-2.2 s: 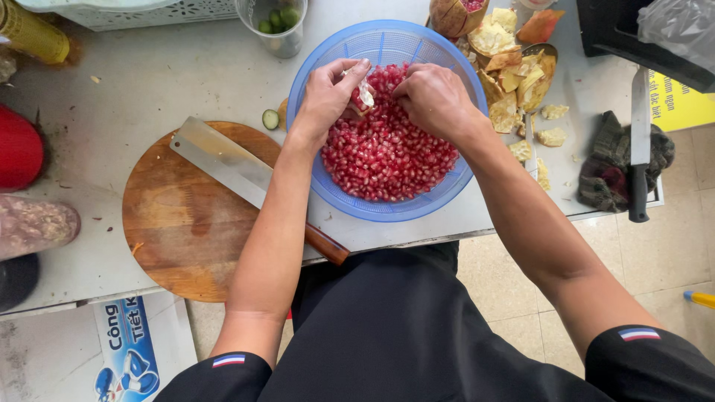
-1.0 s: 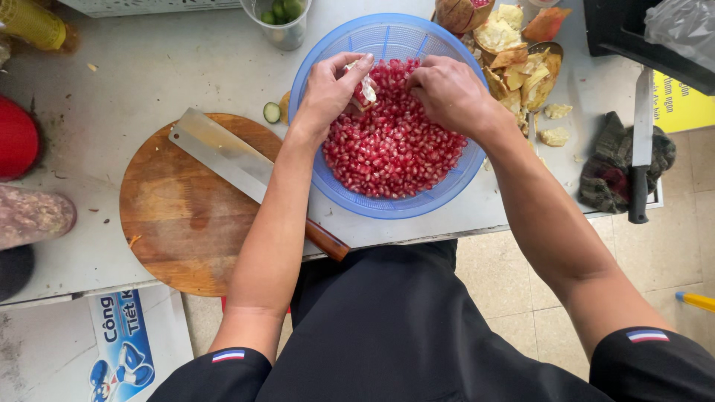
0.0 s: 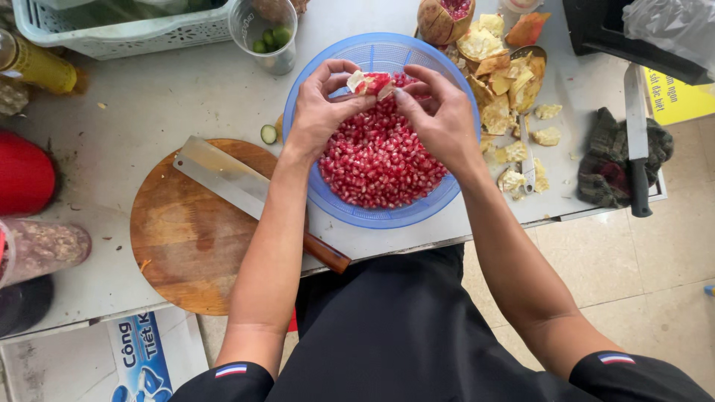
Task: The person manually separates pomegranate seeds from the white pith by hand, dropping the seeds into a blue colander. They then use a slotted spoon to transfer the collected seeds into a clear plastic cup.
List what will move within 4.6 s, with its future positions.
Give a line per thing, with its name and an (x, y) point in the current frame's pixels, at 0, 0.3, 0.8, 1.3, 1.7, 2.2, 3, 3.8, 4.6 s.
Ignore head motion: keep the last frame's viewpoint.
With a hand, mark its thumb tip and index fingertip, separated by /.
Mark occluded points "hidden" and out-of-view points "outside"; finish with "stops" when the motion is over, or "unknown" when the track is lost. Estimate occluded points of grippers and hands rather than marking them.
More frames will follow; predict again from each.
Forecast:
pomegranate chunk with seeds and white pith: (371, 84) (372, 87) (377, 88) (378, 87) (378, 90) (396, 95) (392, 104) (389, 103) (386, 103)
left hand: (372, 99)/(358, 70) (366, 95)/(357, 71) (379, 109)/(373, 77) (380, 113)/(375, 79) (374, 110)/(372, 75) (393, 104)/(395, 96) (388, 82)/(405, 88) stops
right hand: (400, 95)/(406, 66) (398, 98)/(391, 76) (398, 80)/(389, 70) (408, 73)/(386, 71) (403, 79)/(390, 68) (415, 94)/(413, 80) (555, 66)/(543, 53) (536, 73)/(520, 80) (484, 29)/(482, 21)

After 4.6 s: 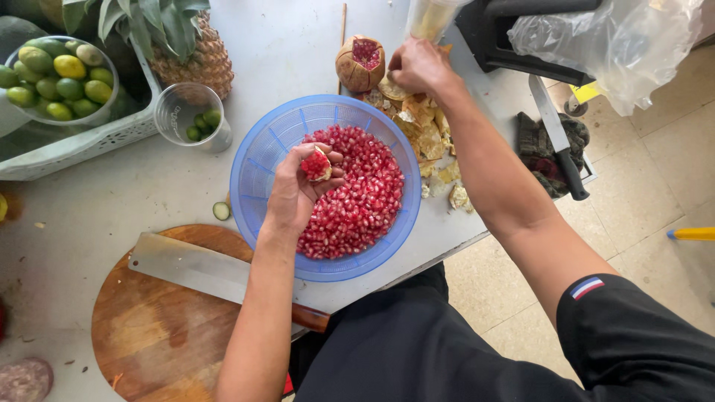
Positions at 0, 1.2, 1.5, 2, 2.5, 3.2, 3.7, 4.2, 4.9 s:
pomegranate chunk with seeds and white pith: (315, 164) (336, 195) (327, 172) (337, 168) (322, 156) (327, 156) stops
left hand: (307, 147)/(326, 148) (341, 170)/(349, 167) (313, 154)/(340, 152) (325, 160)/(334, 158) (323, 162)/(321, 140) (317, 163)/(315, 132) (320, 162)/(313, 138) (313, 164)/(306, 139) (320, 166)/(313, 135)
right hand: (395, 74)/(392, 67) (361, 157)/(354, 159) (393, 135)/(392, 131) (355, 170)/(347, 145) (341, 165)/(338, 146) (356, 147)/(344, 136) (341, 157)/(335, 139) (348, 154)/(338, 141) (342, 151)/(336, 141)

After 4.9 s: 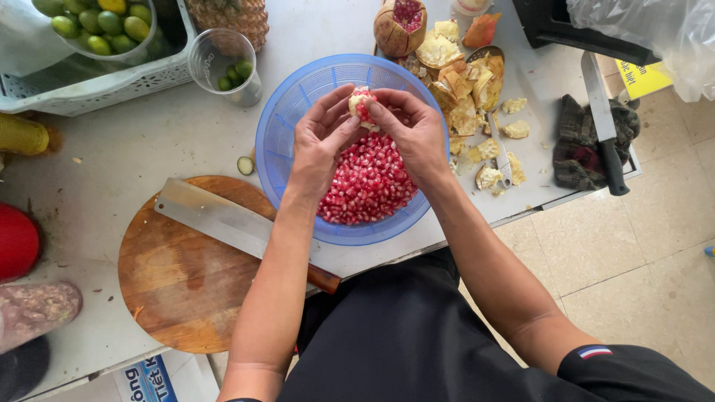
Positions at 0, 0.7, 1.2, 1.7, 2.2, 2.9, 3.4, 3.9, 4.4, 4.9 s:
pomegranate chunk with seeds and white pith: (363, 106) (368, 108) (368, 110) (363, 110) (358, 106) (362, 103) (353, 101) (356, 108) (354, 119) (349, 125)
thin white pomegranate membrane piece: hidden hidden hidden hidden hidden hidden hidden hidden (381, 95) (379, 117)
left hand: (354, 118)/(349, 86) (357, 120)/(352, 89) (360, 123)/(357, 92) (356, 120)/(353, 88) (352, 118)/(348, 87) (350, 118)/(346, 89) (344, 112)/(342, 82) (353, 118)/(349, 90) (346, 123)/(356, 89) (359, 121)/(362, 102)
right hand: (378, 105)/(372, 95) (385, 93)/(366, 100) (378, 94)/(365, 102) (378, 98)/(370, 86) (367, 100)/(360, 86) (385, 91)/(364, 86) (371, 110)/(364, 93) (379, 100)/(372, 105) (400, 83)/(389, 94) (390, 100)/(386, 81)

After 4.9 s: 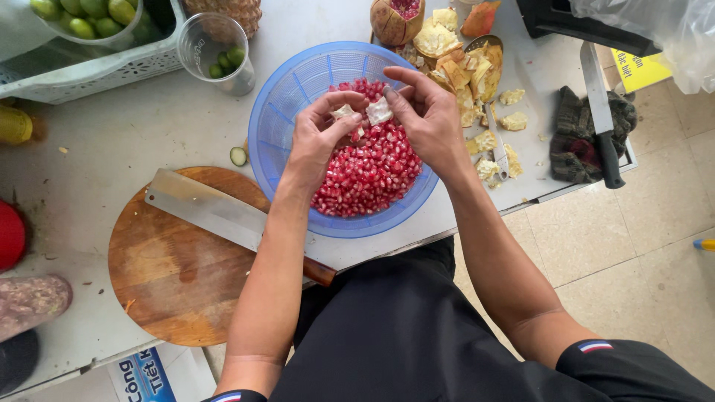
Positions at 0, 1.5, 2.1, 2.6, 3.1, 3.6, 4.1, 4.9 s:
pomegranate chunk with seeds and white pith: (347, 118) (352, 103) (356, 107) (361, 109) (359, 102) (355, 99) stops
left hand: (358, 114)/(361, 95) (345, 110)/(339, 91) (343, 111)/(353, 97) (368, 125)/(360, 92) (363, 122)/(359, 94) (347, 110)/(349, 91) (352, 115)/(346, 93) (355, 112)/(350, 94)
right hand: (389, 93)/(386, 73) (377, 103)/(367, 106) (366, 108)/(362, 89) (365, 95)/(365, 83) (371, 87)/(361, 81) (383, 84)/(366, 77) (367, 99)/(363, 82) (373, 97)/(362, 72)

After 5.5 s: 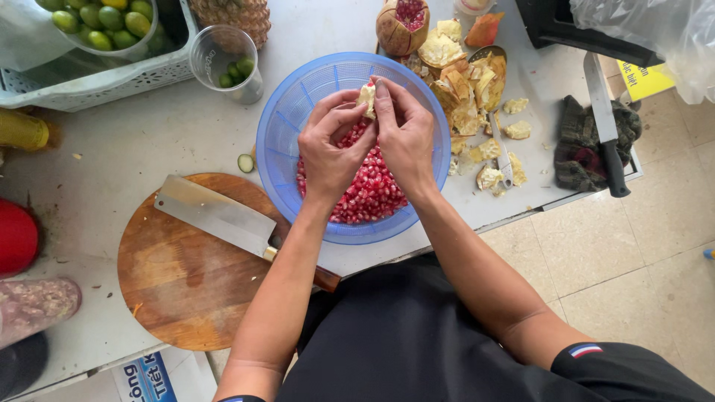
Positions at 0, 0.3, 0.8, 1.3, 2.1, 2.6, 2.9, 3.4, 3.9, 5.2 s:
pomegranate chunk with seeds and white pith: (368, 98) (359, 102) (353, 104) (352, 108) (342, 118) (345, 117) (346, 119) (347, 119) (354, 111) (351, 105)
left hand: (375, 125)/(367, 103) (354, 111)/(351, 91) (342, 110)/(341, 92) (337, 112)/(342, 95) (326, 113)/(340, 97) (330, 114)/(341, 98) (331, 116)/(343, 98) (332, 117)/(343, 101) (350, 120)/(357, 105) (353, 119)/(353, 103)
right hand: (380, 90)/(370, 80) (371, 95)/(362, 88) (372, 91)/(360, 85) (367, 96)/(359, 90) (376, 98)/(373, 101) (367, 113)/(367, 105) (377, 109)/(374, 111) (380, 108)/(373, 99) (423, 89)/(420, 75) (386, 102)/(375, 94)

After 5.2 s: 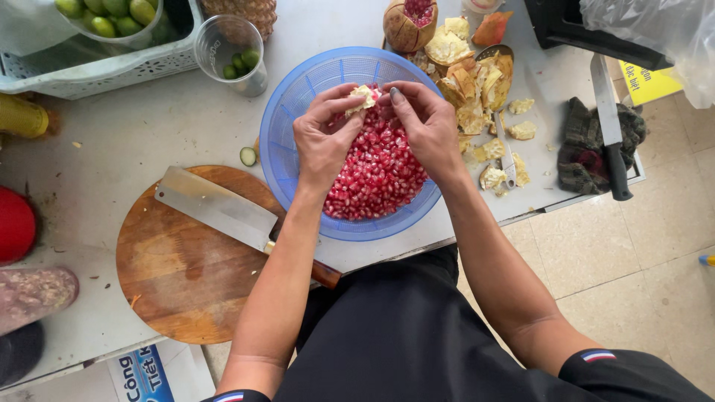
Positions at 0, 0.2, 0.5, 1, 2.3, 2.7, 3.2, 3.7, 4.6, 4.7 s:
pomegranate chunk with seeds and white pith: (361, 98) (369, 104) (371, 102) (373, 100) (375, 100) (417, 72) hidden hidden hidden hidden
left hand: (362, 113)/(362, 96) (373, 118)/(374, 99) (366, 107)/(366, 90) (364, 107)/(365, 89) (367, 103)/(367, 84) (406, 74)/(405, 56) (335, 55)/(330, 45) (310, 90)/(308, 86) (314, 93)/(314, 89) (315, 94)/(314, 88)
right hand: (396, 96)/(384, 87) (388, 97)/(378, 90) (387, 95)/(380, 85) (392, 87)/(379, 85) (398, 109)/(386, 84) (481, 78)/(479, 64) (461, 116)/(463, 101) (339, 134)/(339, 127) stops

